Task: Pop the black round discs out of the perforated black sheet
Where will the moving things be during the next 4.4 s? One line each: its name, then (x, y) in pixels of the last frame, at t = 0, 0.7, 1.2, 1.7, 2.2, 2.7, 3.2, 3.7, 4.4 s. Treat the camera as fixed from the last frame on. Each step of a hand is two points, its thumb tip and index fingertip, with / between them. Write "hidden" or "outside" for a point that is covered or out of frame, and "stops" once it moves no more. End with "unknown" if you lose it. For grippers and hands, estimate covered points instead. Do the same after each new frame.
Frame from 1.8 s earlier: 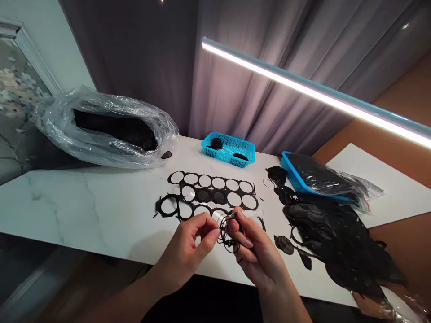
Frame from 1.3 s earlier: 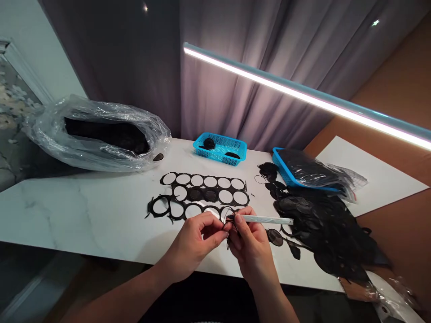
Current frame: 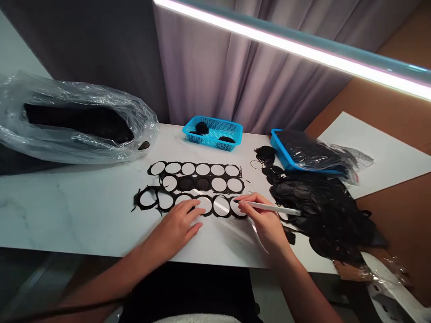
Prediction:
white craft knife: (271, 207) (221, 210) (212, 232) (230, 175) (199, 205) (203, 212) (229, 162) (185, 185) (185, 212)
bunch of thin black rings: hidden hidden (222, 208) (211, 188) (204, 195) (197, 201) (184, 201) (170, 201) (176, 201)
left hand: (199, 219)/(206, 210) (197, 231)/(200, 218) (193, 229)/(200, 220) (184, 232)/(189, 217) (178, 234)/(181, 220) (177, 233)/(181, 220) (174, 233)/(180, 221) (158, 232)/(163, 218) (159, 232)/(166, 220)
right hand: (240, 203)/(243, 209) (202, 214)/(205, 218) (211, 210)/(205, 209) (209, 181)/(217, 186) (181, 214)/(188, 216) (187, 218)/(188, 220) (217, 164)/(219, 167) (167, 197)/(178, 197) (170, 217)/(170, 222)

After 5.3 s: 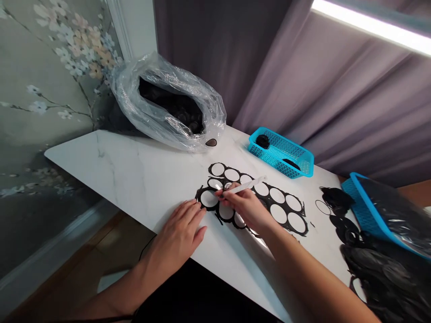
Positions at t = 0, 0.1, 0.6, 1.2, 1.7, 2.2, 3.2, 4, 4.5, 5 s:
white craft knife: (243, 187) (233, 195) (232, 201) (285, 172) (311, 201) (338, 204) (346, 207) (316, 228) (275, 229) outside
perforated black sheet: (255, 201) (255, 201) (255, 201) (255, 201) (255, 201) (255, 201) (255, 201) (255, 201) (253, 198) (365, 225)
bunch of thin black rings: hidden hidden hidden (288, 165) (270, 204) (298, 202) (303, 201) (289, 178) (293, 177) (299, 140)
left hand: (204, 225)/(207, 211) (203, 225)/(206, 212) (202, 226)/(206, 212) (200, 223)/(207, 212) (262, 214)/(265, 180) (298, 198)/(298, 182) (297, 202)/(302, 191) (277, 147)/(289, 157) (283, 150)/(296, 158) (298, 150)/(309, 142)
right hand: (224, 192)/(229, 196) (213, 201)/(220, 205) (211, 206)/(215, 211) (264, 171)/(265, 177) (289, 202)/(288, 208) (317, 205)/(317, 210) (327, 209)/(326, 215) (306, 200)/(293, 202) (268, 216)/(274, 217) outside

